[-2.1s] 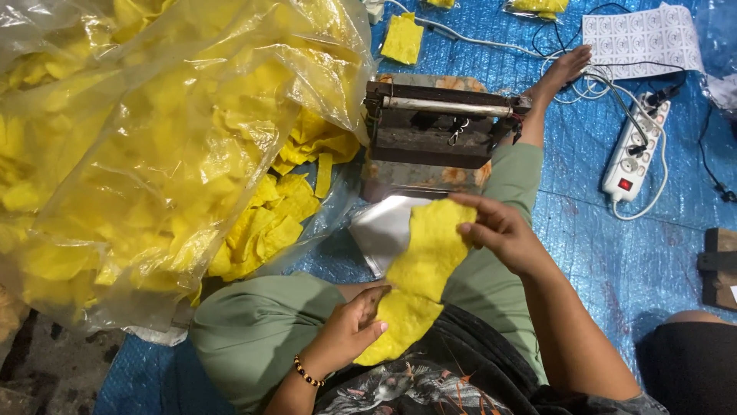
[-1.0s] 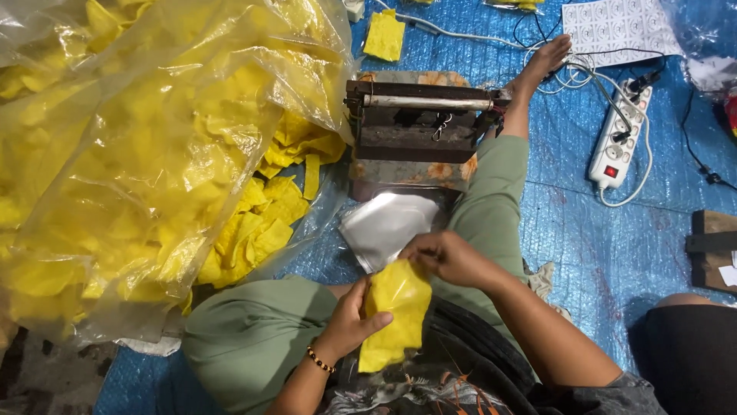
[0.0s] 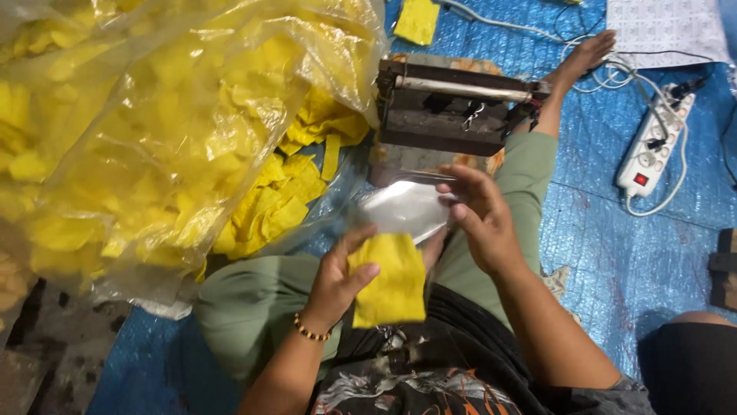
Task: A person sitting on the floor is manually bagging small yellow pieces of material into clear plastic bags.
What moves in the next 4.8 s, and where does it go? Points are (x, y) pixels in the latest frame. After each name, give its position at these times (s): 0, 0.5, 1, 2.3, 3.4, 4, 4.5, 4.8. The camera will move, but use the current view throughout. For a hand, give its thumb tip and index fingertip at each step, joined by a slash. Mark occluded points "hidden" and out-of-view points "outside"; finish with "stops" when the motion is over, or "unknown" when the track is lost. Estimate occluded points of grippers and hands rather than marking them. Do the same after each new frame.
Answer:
clear plastic bag with yellow pieces: (390, 274) (404, 233) (428, 207) (452, 146) (390, 254) (559, 23) (552, 20) (552, 20)
small clear plastic bag: hidden hidden hidden hidden hidden hidden (407, 231) (387, 275)
left hand: (382, 271)/(378, 230) (369, 215)/(372, 210) (380, 193)/(390, 181) (417, 97)/(419, 100) (359, 219)/(362, 215) (388, 245)/(379, 218) (390, 250)/(409, 235) (368, 259)/(359, 228)
right hand: (447, 212)/(448, 179) (458, 206)/(454, 202) (475, 205)/(482, 199) (504, 106)/(502, 106) (404, 274)/(401, 252) (433, 231)/(430, 201) (417, 247)/(422, 214) (403, 259)/(400, 262)

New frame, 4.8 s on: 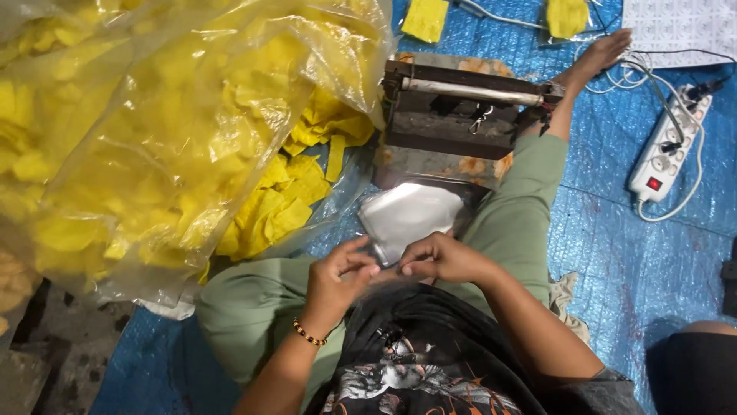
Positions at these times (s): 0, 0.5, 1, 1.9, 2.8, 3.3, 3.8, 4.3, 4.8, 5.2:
small clear plastic bag: (389, 282) (346, 243) (278, 317) (280, 338) (342, 317) (373, 323) (387, 305) (386, 323) (378, 331) (363, 302)
square yellow piece: hidden hidden hidden hidden (371, 290) (382, 291) (396, 279) (385, 332) (374, 334) (360, 307)
left hand: (371, 267)/(362, 234) (303, 272)/(298, 259) (240, 305)/(244, 291) (242, 320)/(246, 302) (318, 281)/(322, 257) (362, 295)/(354, 253) (369, 295)/(379, 285) (367, 266)/(385, 246) (357, 329)/(368, 302) (332, 288)/(346, 270)
right hand: (406, 266)/(402, 269) (390, 197)/(382, 196) (317, 125)/(308, 100) (338, 150)/(328, 130) (374, 291)/(386, 267) (396, 298)/(402, 276) (429, 275)/(420, 251) (396, 304)/(403, 295) (515, 148)/(528, 101) (535, 89)/(524, 76)

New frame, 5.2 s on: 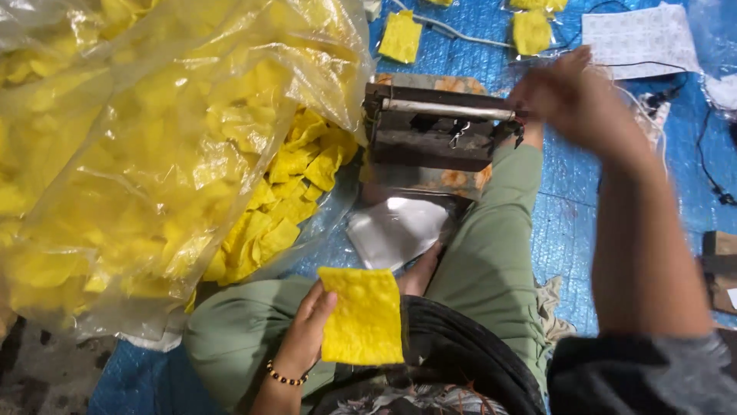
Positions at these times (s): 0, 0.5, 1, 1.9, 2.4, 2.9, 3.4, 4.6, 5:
small clear plastic bag: (364, 311) (322, 288) (300, 299) (400, 319) (391, 338) (390, 344) (390, 340) (403, 340) (401, 339)
square yellow piece: (362, 316) (324, 299) (300, 308) (396, 322) (386, 351) (386, 353) (387, 352) (393, 366) (393, 361)
curved yellow piece: hidden hidden (333, 193) (441, 250) (416, 281) (411, 291) (407, 284) (414, 337) (412, 330)
left hand: (333, 297)/(345, 279) (300, 294)/(306, 271) (277, 303)/(286, 279) (390, 302)/(385, 268) (401, 303)/(387, 268) (408, 301)/(400, 265) (406, 304)/(393, 263) (410, 312)/(409, 266) (402, 312)/(409, 286)
right hand: (531, 97)/(520, 85) (352, 179)/(343, 166) (370, 197)/(363, 184) (478, 247)/(470, 242) (429, 316)/(449, 290) (423, 312)/(442, 301) (415, 285)/(430, 282) (428, 312)/(423, 300) (431, 302)/(434, 302)

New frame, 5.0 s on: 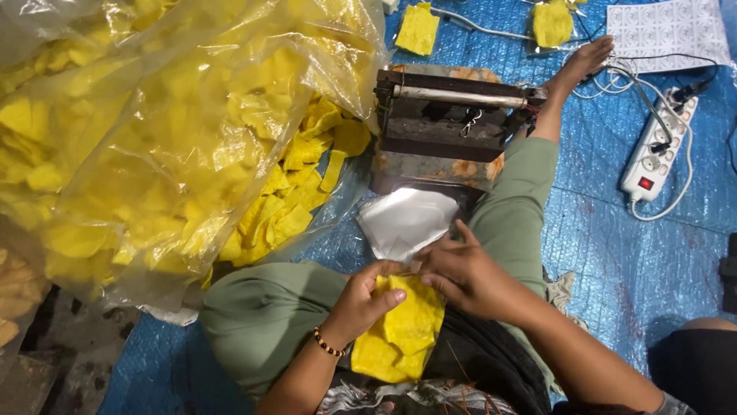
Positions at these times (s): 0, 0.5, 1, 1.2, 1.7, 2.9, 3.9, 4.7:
small clear plastic bag: (397, 323) (389, 320) (408, 297) (405, 325) (400, 311) (405, 260) (439, 177) (441, 176)
square yellow piece: (389, 344) (383, 339) (407, 318) (403, 346) (399, 328) (401, 276) (438, 189) (439, 187)
curved yellow piece: (409, 315) (390, 307) (403, 285) (404, 313) (397, 303) (397, 256) (443, 153) (445, 148)
left hand: (399, 298)/(406, 273) (376, 290)/(385, 259) (387, 267)/(390, 243) (391, 289)/(396, 270) (387, 284)/(393, 267) (356, 231)/(353, 234) (411, 109)/(411, 115) (412, 107)/(409, 110)
right hand: (427, 286)/(430, 287) (441, 265)/(455, 256) (422, 249)/(410, 244) (416, 279)/(409, 276) (430, 255)/(422, 251) (458, 222)/(468, 221) (498, 119)/(498, 121) (496, 114)/(496, 116)

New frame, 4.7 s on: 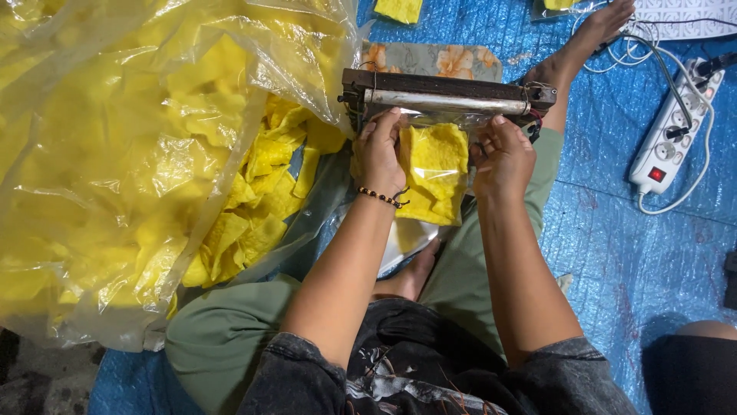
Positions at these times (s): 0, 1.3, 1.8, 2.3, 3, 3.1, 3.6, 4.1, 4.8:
small clear plastic bag: (434, 167) outside (413, 301) outside stops
square yellow piece: (432, 179) outside (413, 312) outside stops
small clear plastic bag: hidden hidden hidden hidden (370, 292) (362, 321) (293, 287) (211, 348) (211, 379)
left hand: (398, 110)/(395, 112) outside (287, 388)/(296, 312) (380, 263)/(370, 233) (350, 293)/(344, 262) (336, 298)/(325, 269) (274, 337)/(268, 324) (189, 377)/(179, 364) (151, 379)/(152, 348)
right hand: (499, 119)/(499, 121) (395, 398)/(399, 380) (456, 318)/(446, 250) (359, 223)/(352, 137) (389, 286)/(389, 287) (378, 288)/(377, 289) (343, 226)/(338, 223) (272, 260)/(266, 244) (348, 223)/(348, 207)

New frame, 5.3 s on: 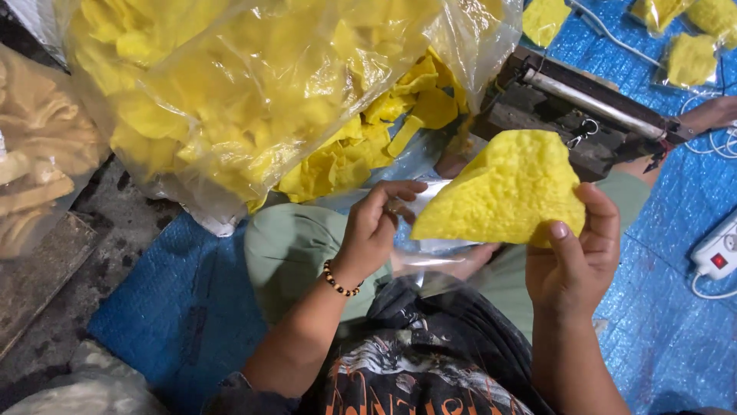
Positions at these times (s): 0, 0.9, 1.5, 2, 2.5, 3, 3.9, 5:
small clear plastic bag: (432, 242) (440, 248) (423, 272) (441, 275) (441, 280) (414, 297) (361, 252) (405, 295)
large tapered yellow piece: (509, 194) (465, 203) (448, 244) (467, 247) (444, 276) (416, 294) (362, 250) (392, 303)
small rectangular yellow piece: hidden hidden hidden hidden hidden hidden (397, 146) (442, 268)
left hand: (393, 218)/(414, 193) (423, 215)/(424, 182) (425, 265)/(426, 238) (444, 260)/(451, 238) (456, 237)/(469, 213) (409, 290)/(421, 251) (341, 240)/(354, 211) (404, 286)/(411, 250)
right hand: (554, 230)/(583, 194) (491, 243)/(478, 227) (479, 250)/(471, 214) (499, 241)/(484, 207) (467, 260)/(480, 253) (457, 206)/(443, 200) (416, 151)/(418, 142) (450, 236)/(432, 216)

